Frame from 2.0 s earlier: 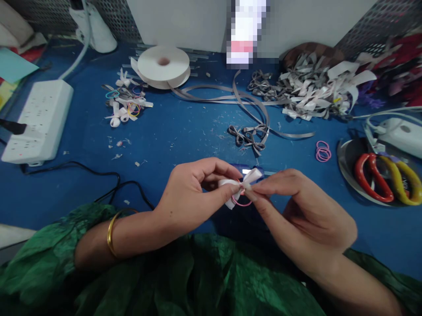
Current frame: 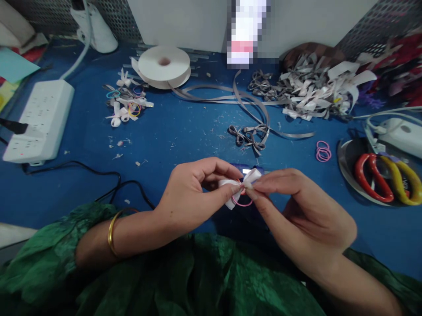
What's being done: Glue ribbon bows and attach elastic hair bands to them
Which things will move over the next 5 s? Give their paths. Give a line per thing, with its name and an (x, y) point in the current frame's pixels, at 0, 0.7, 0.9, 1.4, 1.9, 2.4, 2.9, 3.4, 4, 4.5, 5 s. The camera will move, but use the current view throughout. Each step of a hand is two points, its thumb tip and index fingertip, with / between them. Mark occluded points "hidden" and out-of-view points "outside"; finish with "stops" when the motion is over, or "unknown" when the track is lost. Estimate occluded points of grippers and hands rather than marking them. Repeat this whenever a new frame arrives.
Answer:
white ribbon bow with pink elastic band: (241, 186) (243, 187) (241, 187) (238, 169) (259, 133) (260, 146) (265, 147) (267, 149) (269, 147) (270, 150) (269, 152)
left hand: (242, 185)/(241, 179) (243, 184)/(240, 178) (241, 186)/(240, 180) (240, 170)/(234, 162) (267, 135)/(252, 121) (257, 148)/(260, 137) (264, 151)/(263, 140) (264, 152)/(264, 138) (278, 153)/(265, 141) (272, 153)/(263, 141) (270, 154)/(266, 141)
right hand: (253, 194)/(256, 192) (257, 192)/(263, 192) (252, 197)/(255, 196) (277, 174)/(285, 171) unknown

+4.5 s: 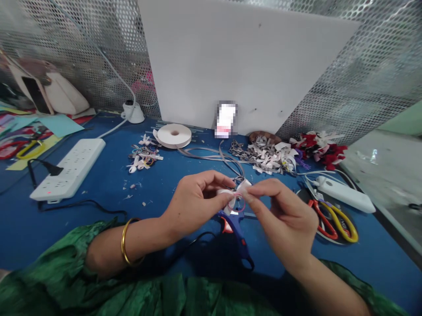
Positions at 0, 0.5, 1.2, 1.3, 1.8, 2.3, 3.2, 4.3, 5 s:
right hand: (247, 194)/(248, 194) (244, 197)/(243, 198) (250, 193)/(252, 192) (245, 197)/(247, 195) (247, 194)/(251, 194) (248, 194)/(250, 194) (241, 198)/(240, 199) (245, 196)/(245, 198) (245, 198)/(245, 199)

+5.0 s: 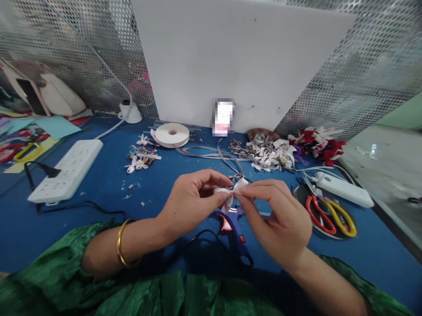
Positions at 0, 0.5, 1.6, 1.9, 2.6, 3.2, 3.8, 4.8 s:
right hand: (242, 195)/(242, 196) (247, 193)/(248, 193) (250, 190)/(252, 190) (241, 196)/(239, 199) (239, 198)/(237, 198) (241, 196)/(233, 189) (244, 197)/(243, 190) (241, 196)/(239, 196)

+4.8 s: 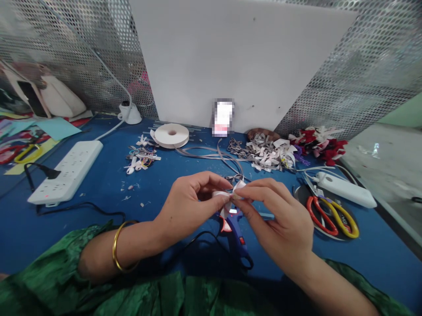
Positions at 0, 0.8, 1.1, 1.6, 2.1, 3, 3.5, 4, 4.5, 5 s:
right hand: (240, 198)/(237, 197) (242, 200)/(238, 198) (248, 197)/(244, 191) (244, 197)/(242, 196) (249, 198)/(245, 193) (243, 198)/(243, 199) (245, 197)/(245, 197) (243, 200)/(240, 201) (238, 200)/(233, 200) (241, 198)/(239, 200)

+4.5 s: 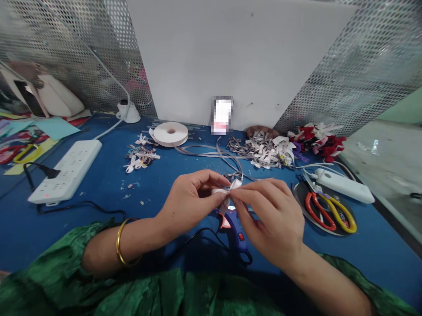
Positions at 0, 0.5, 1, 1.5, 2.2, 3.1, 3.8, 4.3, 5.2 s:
white ribbon bow with pink elastic band: (229, 192) (230, 192) (229, 191) (227, 186) (238, 203) (236, 210) (237, 209) (237, 206) (238, 205)
left hand: (230, 195)/(230, 188) (232, 194)/(231, 187) (232, 194)/(230, 187) (227, 186)/(226, 180) (236, 200)/(237, 202) (242, 211)/(236, 215) (240, 209)/(236, 214) (245, 209)/(235, 213) (244, 206)/(235, 210)
right hand: (237, 196)/(232, 197) (240, 194)/(238, 196) (238, 197)/(231, 200) (257, 178)/(257, 179) (244, 198)/(243, 203) (239, 202)/(240, 209) (240, 201)/(241, 208) (244, 203)/(246, 204) (265, 188)/(270, 216)

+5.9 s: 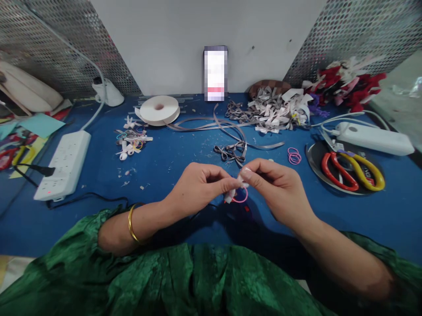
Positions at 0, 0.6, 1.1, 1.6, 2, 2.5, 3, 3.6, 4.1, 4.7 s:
white ribbon bow with pink elastic band: (237, 186) (237, 184) (236, 183) (234, 180) (232, 179) (237, 178) (233, 181) (233, 173) (231, 173) (235, 183)
left hand: (243, 180)/(235, 194) (240, 177)/(236, 192) (239, 182)/(238, 190) (235, 178)/(232, 185) (235, 177)/(232, 183) (232, 159)/(237, 184) (240, 179)/(236, 185) (235, 169)/(232, 172) (234, 171)/(230, 175) (242, 184)/(239, 186)
right hand: (240, 171)/(242, 182) (241, 169)/(243, 179) (245, 165)/(243, 173) (236, 176)/(239, 184) (238, 176)/(241, 185) (247, 167)/(246, 170) (245, 166)/(242, 161) (241, 170)/(241, 173) (242, 170)/(246, 164) (243, 171)/(241, 172)

